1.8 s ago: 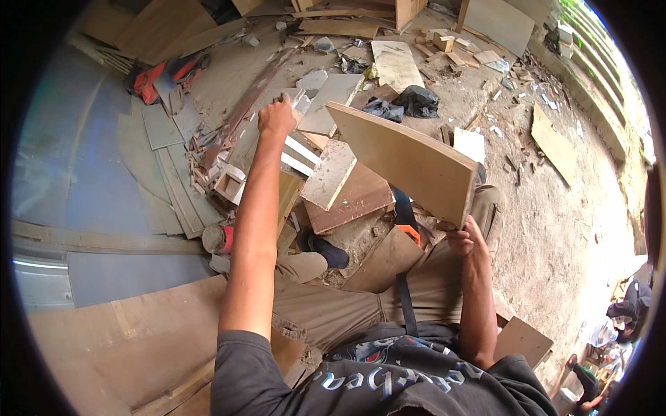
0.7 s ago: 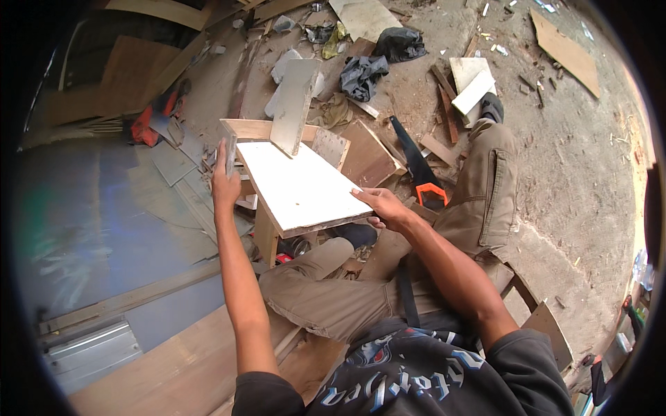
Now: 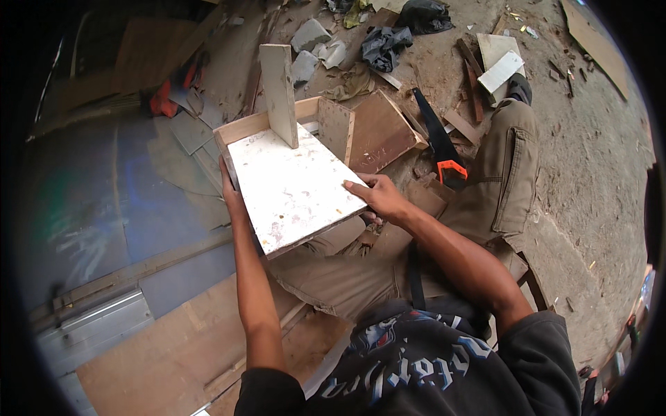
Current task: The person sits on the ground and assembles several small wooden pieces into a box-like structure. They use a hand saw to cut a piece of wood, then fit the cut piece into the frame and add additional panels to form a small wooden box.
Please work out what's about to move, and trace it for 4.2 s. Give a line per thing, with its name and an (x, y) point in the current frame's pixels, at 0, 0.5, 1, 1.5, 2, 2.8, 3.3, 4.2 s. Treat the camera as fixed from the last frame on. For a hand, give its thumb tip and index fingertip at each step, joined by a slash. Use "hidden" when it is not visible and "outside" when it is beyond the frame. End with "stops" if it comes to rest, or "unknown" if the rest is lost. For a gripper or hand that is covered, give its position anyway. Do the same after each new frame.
white-faced plywood panel: (293, 189) (297, 184) (320, 181) (365, 160) (350, 159) (350, 139) (344, 148) (341, 170)
partly assembled slatted wooden box frame: (279, 127) (278, 120) (266, 138) (281, 138) (276, 142) (267, 146) (277, 143) (281, 148)
left hand: (241, 164)/(231, 151) (239, 150)/(223, 138) (238, 159)/(223, 130) (256, 135)/(245, 102) (256, 128)/(243, 95) (238, 149)/(221, 122) (250, 136)/(233, 110) (248, 138)/(232, 111)
right hand: (347, 184)/(343, 192) (349, 179)/(348, 183) (365, 172)/(365, 159) (410, 136)/(413, 142) (385, 151)/(390, 136) (409, 133)/(400, 126) (393, 157)/(381, 154) (372, 169)/(370, 169)

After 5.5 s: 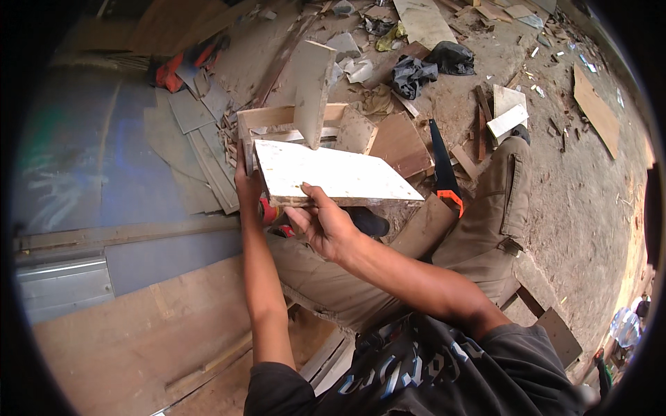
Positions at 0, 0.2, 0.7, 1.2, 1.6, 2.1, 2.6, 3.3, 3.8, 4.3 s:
white-faced plywood panel: (331, 174) (335, 172) (333, 179) (388, 143) (418, 133) (352, 120) (340, 131) (360, 147) (366, 81) (348, 64)
partly assembled slatted wooden box frame: (297, 133) (303, 131) (291, 148) (294, 143) (314, 137) (309, 144) (310, 153) (309, 144) (306, 139) (320, 141)
left hand: (258, 157)/(245, 141) (270, 154)/(251, 136) (255, 172)/(243, 149) (254, 130)/(252, 102) (282, 111)/(283, 87) (295, 90)/(286, 81) (315, 104)/(301, 73) (297, 109)/(294, 74) (276, 118)/(279, 90) (299, 125)/(310, 95)
right hand: (307, 186)/(298, 191) (303, 185)/(295, 189) (314, 191)/(308, 195) (422, 161)/(411, 163) (455, 164)/(439, 167) (417, 139)/(395, 141) (401, 137)/(376, 145) (387, 165)/(389, 146) (392, 84)/(407, 72) (324, 25)/(330, 20)

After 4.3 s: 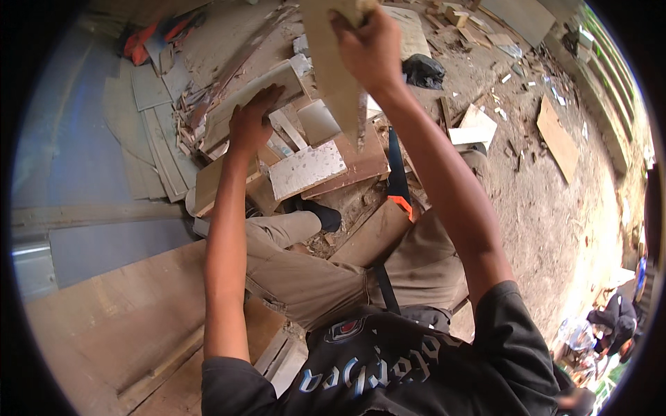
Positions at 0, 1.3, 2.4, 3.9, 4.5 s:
white-faced plywood panel: (338, 62) (312, 86) (316, 76) (276, 59) (279, 55)
partly assembled slatted wooden box frame: (281, 137) (279, 152) (277, 153) (298, 144) (293, 134)
left hand: (262, 118)/(280, 88) (301, 132)/(288, 83) (297, 98)/(293, 80) (317, 106)/(303, 92) (294, 111)/(291, 79)
right hand: (326, 16)/(333, 12) (309, 113)/(310, 90) (329, 137)/(322, 106) (313, 140)/(316, 103) (317, 130)/(317, 104)

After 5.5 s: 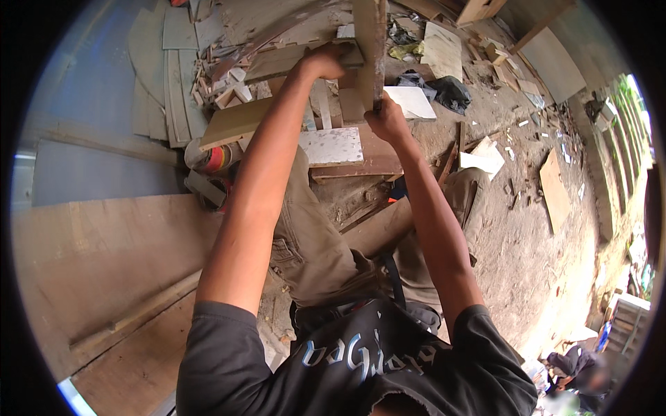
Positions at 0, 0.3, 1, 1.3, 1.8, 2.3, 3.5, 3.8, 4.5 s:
white-faced plywood panel: (367, 57) (365, 57) (370, 57) (363, 53) (368, 51) (376, 48) (374, 67) (384, 73) (386, 68)
partly assembled slatted wooden box frame: (317, 106) (316, 107) (317, 107) (317, 103) (313, 106) (301, 108) (315, 110) (316, 113) (320, 112)
left hand: (334, 69)/(350, 45) (335, 69)/(348, 45) (350, 71)/(357, 47) (347, 68)/(346, 50) (351, 66)/(352, 52) (318, 62)/(343, 71) (344, 47)/(329, 50) (355, 51)/(336, 51) (358, 28)/(362, 21)
right hand: (368, 112)/(370, 94) (364, 113)/(366, 95) (365, 111)/(367, 92) (362, 109)/(364, 91) (364, 114)/(366, 91) (365, 120)/(365, 98) (365, 129)/(365, 103) (364, 137)/(367, 117) (360, 141)/(365, 122)

